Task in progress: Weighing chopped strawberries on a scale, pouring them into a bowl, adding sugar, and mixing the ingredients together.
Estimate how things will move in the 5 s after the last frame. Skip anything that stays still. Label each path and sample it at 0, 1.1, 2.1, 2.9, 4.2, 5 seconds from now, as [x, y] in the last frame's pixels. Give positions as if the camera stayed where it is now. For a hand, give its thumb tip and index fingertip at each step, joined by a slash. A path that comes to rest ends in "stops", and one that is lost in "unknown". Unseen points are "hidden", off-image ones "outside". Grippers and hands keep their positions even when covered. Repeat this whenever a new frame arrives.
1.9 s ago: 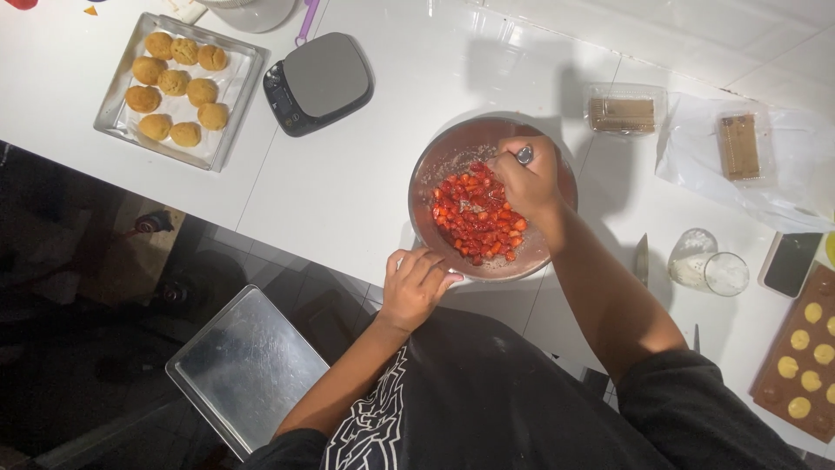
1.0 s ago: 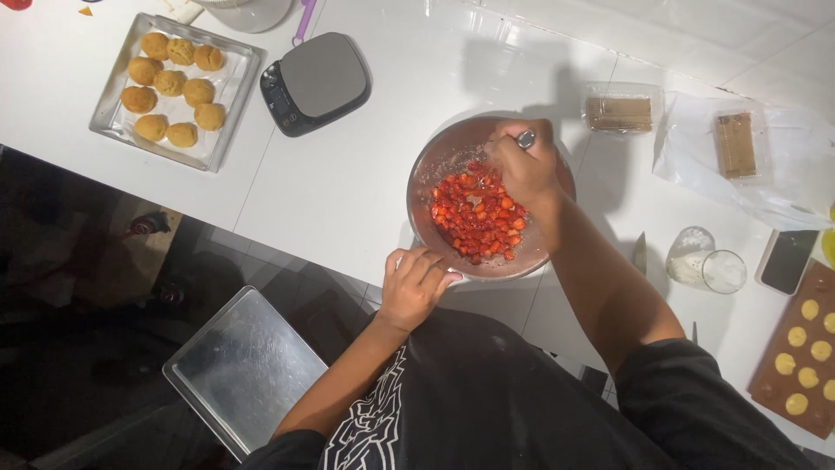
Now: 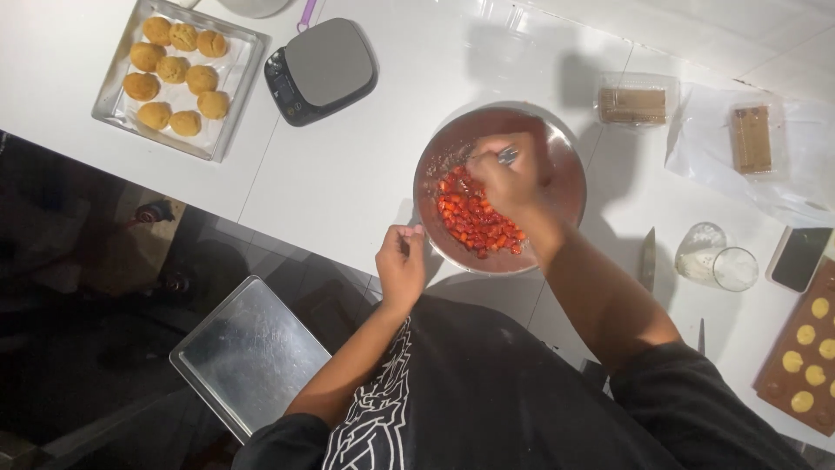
metal whisk: [489, 167] [499, 171] [520, 166] [492, 176] [513, 187] [540, 200]
left hand: [417, 234]/[415, 244] [420, 229]/[427, 246] [421, 229]/[427, 246] [420, 230]/[427, 250] [419, 224]/[424, 244] [403, 179]/[404, 198]
right hand: [473, 160]/[494, 184] [485, 156]/[508, 182] [507, 155]/[531, 181] [482, 164]/[502, 188] [507, 169]/[526, 199] [537, 195]/[556, 218]

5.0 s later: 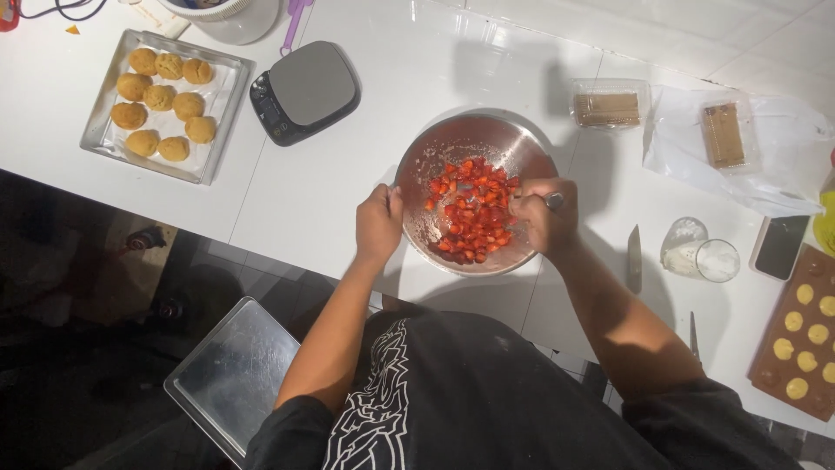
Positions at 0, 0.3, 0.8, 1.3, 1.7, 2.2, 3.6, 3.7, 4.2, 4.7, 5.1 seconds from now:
steel mixing bowl of strawberries: [476, 193] [473, 191] [477, 193] [475, 190] [477, 197] [477, 195] [479, 200] [478, 204] [494, 259] [511, 280] [508, 276]
metal whisk: [524, 202] [518, 187] [491, 179] [495, 178] [501, 182] [490, 182] [582, 211] [594, 234] [568, 269] [593, 284] [564, 294]
left hand: [391, 189]/[393, 208] [391, 191]/[394, 210] [394, 213]/[394, 212] [397, 215]/[393, 211] [397, 216]/[394, 212] [399, 214]/[395, 210] [415, 234]/[404, 193] [416, 243]/[405, 203] [443, 311]/[422, 270] [445, 289]/[439, 249] [433, 276]/[426, 272]
right hand: [521, 197]/[540, 219] [516, 178]/[535, 202] [492, 170]/[512, 190] [487, 175]/[503, 197] [489, 172]/[508, 196] [482, 174]/[503, 197] [571, 202]/[595, 236] [594, 225]/[619, 262] [563, 274]/[586, 293] [573, 276]/[597, 301] [546, 280]/[567, 308]

